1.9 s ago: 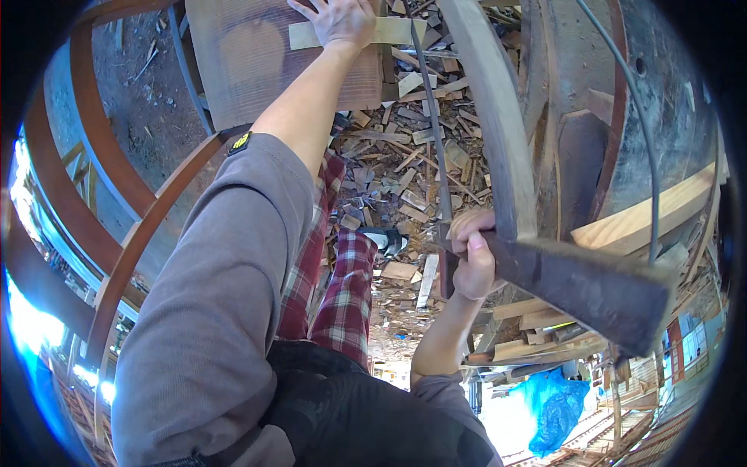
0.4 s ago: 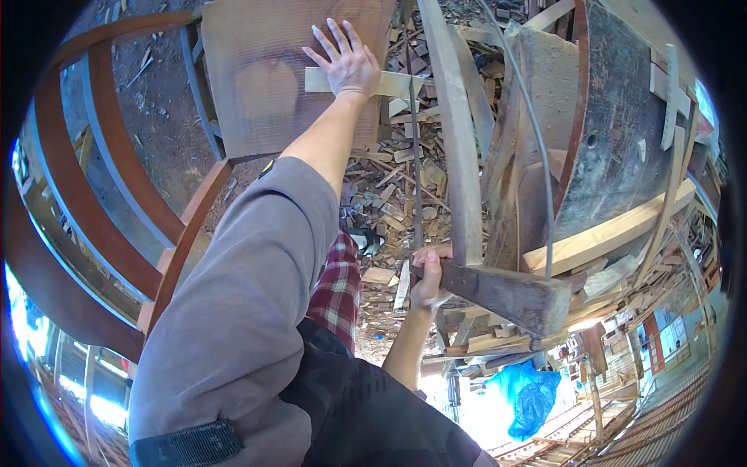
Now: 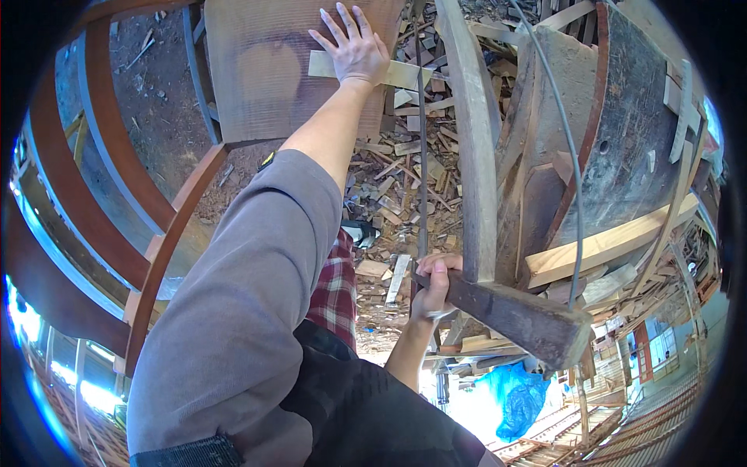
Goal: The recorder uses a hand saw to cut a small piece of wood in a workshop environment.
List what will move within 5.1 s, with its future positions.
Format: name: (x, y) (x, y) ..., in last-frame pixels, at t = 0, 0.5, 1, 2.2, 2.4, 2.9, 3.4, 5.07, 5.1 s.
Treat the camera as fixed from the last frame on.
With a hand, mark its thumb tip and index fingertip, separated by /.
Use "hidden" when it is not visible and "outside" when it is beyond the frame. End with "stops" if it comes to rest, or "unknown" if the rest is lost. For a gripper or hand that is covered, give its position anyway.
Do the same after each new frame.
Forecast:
wooden frame saw: (473, 134) (481, 126) (475, 118) (480, 100) (500, 110) (516, 85) (508, 22) (497, 184) (495, 185)
right hand: (435, 262)/(432, 268) (452, 227)/(446, 234) (442, 197)/(438, 210) (452, 181)/(446, 196) (472, 175)/(460, 193) (508, 123)/(495, 145) (517, 19)/(524, 38) (424, 309)/(431, 303) (422, 311)/(429, 305)

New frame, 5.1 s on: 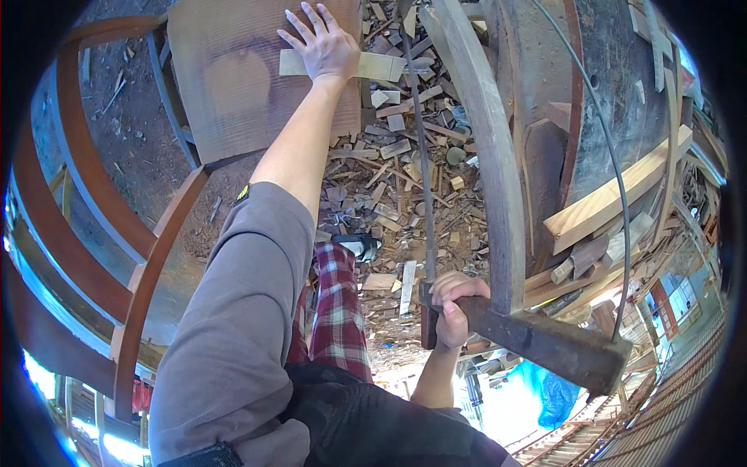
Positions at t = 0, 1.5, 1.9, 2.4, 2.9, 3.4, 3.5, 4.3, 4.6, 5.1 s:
wooden frame saw: (495, 146) (478, 149) (502, 133) (455, 162) (405, 147) (453, 160) (461, 162) (483, 125) (451, 140) (415, 157)
right hand: (444, 303)/(451, 296) (453, 304)/(454, 303) (488, 292)/(484, 292) (421, 302)/(420, 297) (393, 288)/(392, 285) (434, 281)/(434, 275) (435, 285)/(436, 279) (461, 280)/(463, 277) (420, 268)/(420, 268) (392, 261)/(394, 258)

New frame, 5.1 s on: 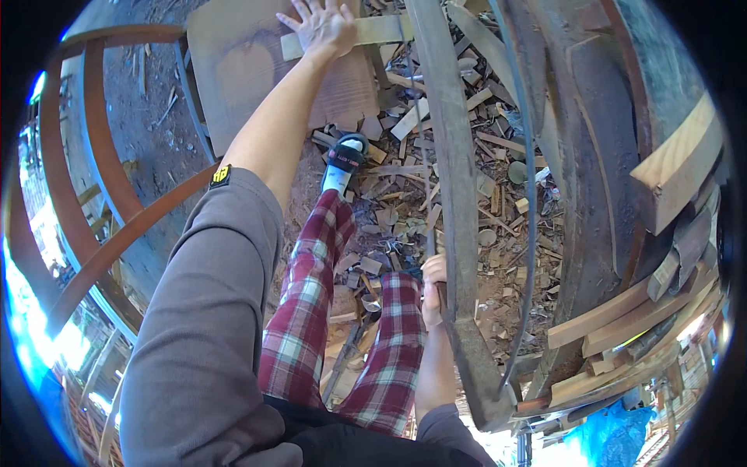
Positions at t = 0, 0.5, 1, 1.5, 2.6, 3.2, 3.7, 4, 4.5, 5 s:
wooden frame saw: (453, 146) (484, 122) (506, 12) outside outside outside outside outside outside outside
left hand: (348, 9)/outside (356, 16)/outside (364, 27)/outside (368, 35)/(353, 8) (364, 19)/outside (365, 29)/outside (367, 26)/outside (365, 26)/outside (365, 31)/outside (369, 34)/(351, 2)
right hand: (428, 284)/(431, 280) (446, 303)/(442, 298) (551, 282)/(541, 297) (493, 28)/(521, 65) (461, 25)/(464, 22) (476, 131)/(494, 137) (474, 44)/(482, 47) (443, 37)/(449, 47) (480, 75)/(485, 84) (482, 109)/(488, 110)

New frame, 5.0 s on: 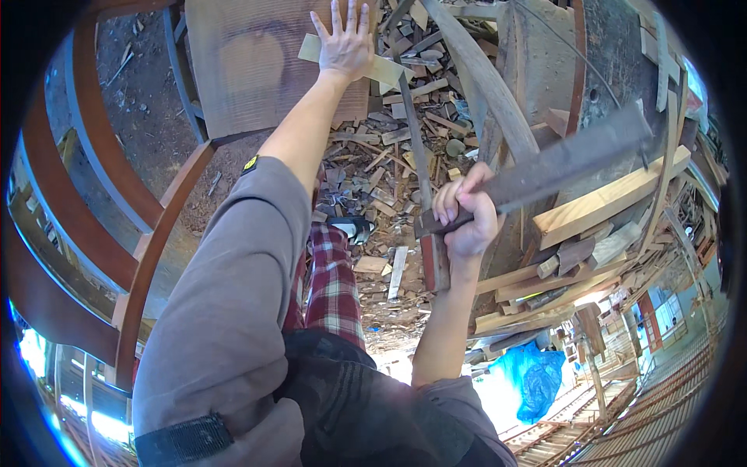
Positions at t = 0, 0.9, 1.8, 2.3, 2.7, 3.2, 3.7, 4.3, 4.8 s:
wooden frame saw: (500, 99) (513, 109) (507, 72) (554, 151) (586, 175) (557, 92) (451, 28) (483, 25) (476, 42)
left hand: (371, 38)/(365, 5) (360, 42)/(352, 7) (353, 39)/(347, 6) (345, 39)/(344, 11) (350, 35)/(342, 5) (351, 39)/(352, 10) (349, 40)/(347, 12) (356, 39)/(347, 7) (353, 39)/(346, 4)
right hand: (466, 192)/(467, 190) (453, 196)/(453, 200) (463, 202)/(474, 200) (507, 384)/(512, 375) (529, 339)/(531, 325) (528, 239)/(533, 243) (434, 142)/(441, 143) (477, 91)/(471, 93) (472, 113)/(460, 136)

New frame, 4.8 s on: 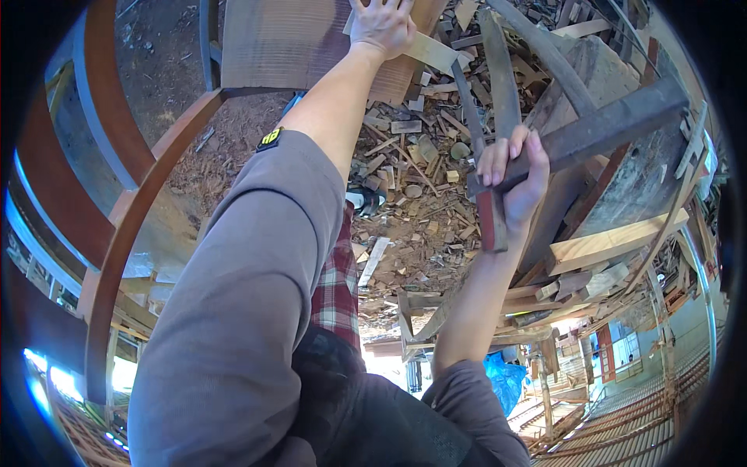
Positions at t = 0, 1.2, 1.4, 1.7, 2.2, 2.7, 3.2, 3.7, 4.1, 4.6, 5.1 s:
wooden frame saw: (560, 72) (520, 64) (556, 68) (562, 60) (537, 33) (538, 32) (540, 40) (563, 64) (525, 40) (589, 87) (513, 36)
left hand: (408, 19)/outside (406, 16)/outside (404, 17)/outside (420, 17)/outside (406, 16)/outside (435, 29)/outside (417, 20)/outside stops
right hand: (535, 136)/(515, 155) (492, 82)/(494, 96) (502, 113)/(505, 120) (517, 109)/(519, 113) (508, 94)/(509, 95) (502, 88)/(502, 89) (502, 89)/(504, 93) (529, 159)/(533, 152) (496, 118)/(501, 120) (548, 206)/(551, 189) (483, 114)/(487, 114)

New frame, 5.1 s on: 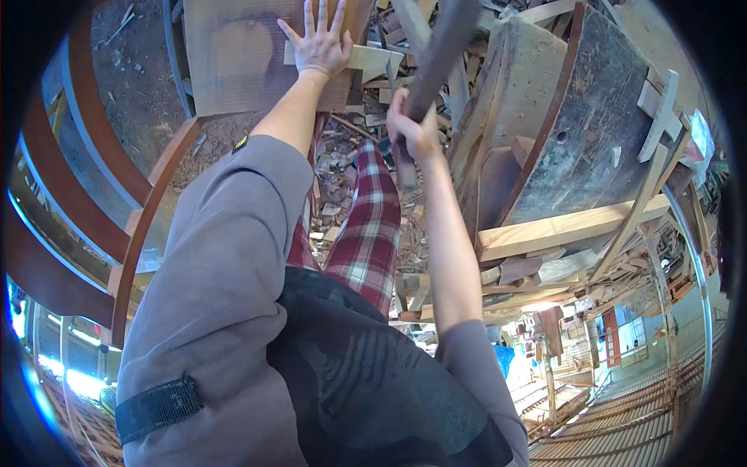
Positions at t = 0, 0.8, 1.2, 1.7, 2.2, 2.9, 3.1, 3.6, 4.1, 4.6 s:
wooden frame saw: (423, 41) (463, 78) (486, 83) (465, 94) (466, 92) (450, 55) (437, 42) (431, 40) (454, 82) (457, 119)
right hand: (397, 120)/(401, 119) (417, 196)/(422, 186) (447, 178)/(452, 161) (442, 168)/(425, 186) (444, 153)/(438, 171) (418, 91)/(417, 105) (405, 80)/(402, 90) (398, 74)/(393, 87) (420, 159)/(423, 167) (416, 237)/(414, 242)

